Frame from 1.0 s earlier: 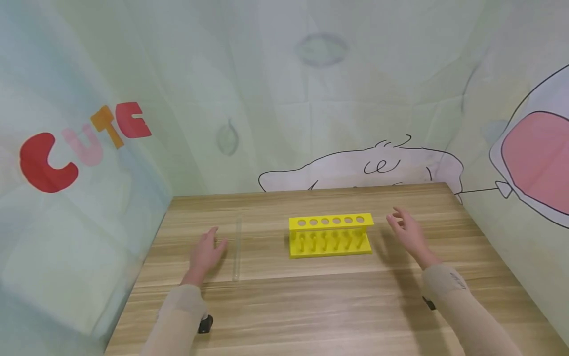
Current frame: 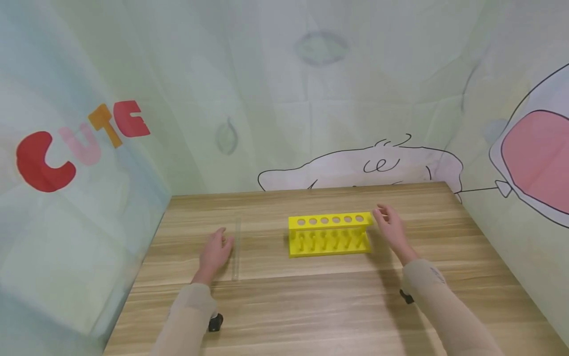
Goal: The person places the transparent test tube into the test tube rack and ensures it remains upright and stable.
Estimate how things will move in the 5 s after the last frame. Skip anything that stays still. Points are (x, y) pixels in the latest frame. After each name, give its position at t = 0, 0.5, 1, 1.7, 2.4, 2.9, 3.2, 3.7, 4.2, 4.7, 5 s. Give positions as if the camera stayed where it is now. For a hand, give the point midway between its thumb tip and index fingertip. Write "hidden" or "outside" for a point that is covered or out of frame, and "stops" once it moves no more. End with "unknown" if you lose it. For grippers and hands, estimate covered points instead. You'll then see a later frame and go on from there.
left hand: (219, 231) (224, 232) (225, 232) (226, 232) (227, 233) (229, 233) (229, 233) (231, 235) stops
right hand: (363, 206) (360, 205) (356, 205) (351, 209) stops

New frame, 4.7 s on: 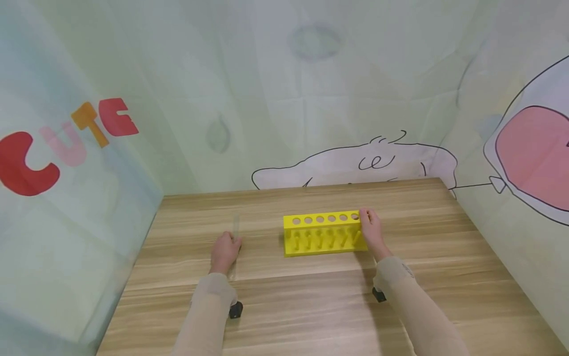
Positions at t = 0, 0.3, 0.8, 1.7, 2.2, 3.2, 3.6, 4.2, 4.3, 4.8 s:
transparent glass test tube: (235, 248) (234, 248) (233, 243) (239, 230) (243, 223) (260, 210) (265, 201) (271, 195) stops
left hand: (227, 239) (226, 239) (223, 234) (231, 220) (235, 213) (253, 200) (258, 195) (264, 191) (265, 190) (267, 185)

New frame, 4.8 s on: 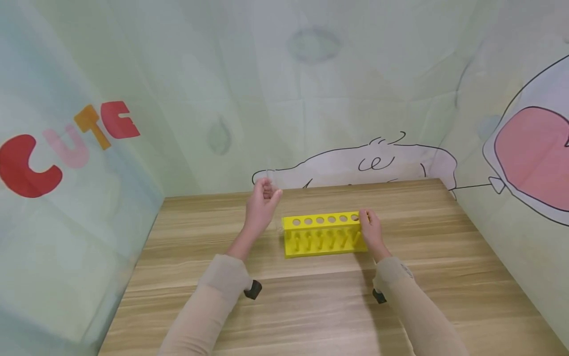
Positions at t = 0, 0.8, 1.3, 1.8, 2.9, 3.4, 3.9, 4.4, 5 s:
transparent glass test tube: (273, 193) (278, 192) (281, 193) (283, 194) (291, 199) (292, 202) (293, 206) (294, 210) (296, 215)
left hand: (267, 186) (271, 187) (274, 186) (275, 186) (282, 191) (284, 194) (286, 199) (286, 202) (288, 207)

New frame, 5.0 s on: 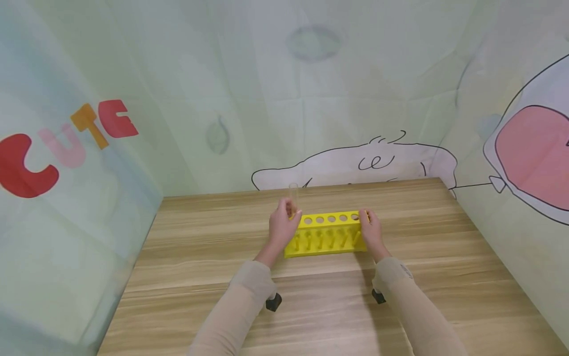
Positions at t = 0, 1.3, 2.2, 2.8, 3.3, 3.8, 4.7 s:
left hand: (288, 207) (288, 212) (288, 213) (288, 213) (288, 213) (286, 214) (261, 214)
right hand: (348, 210) (348, 210) (348, 211) (348, 210) (348, 211) (352, 208) (362, 206)

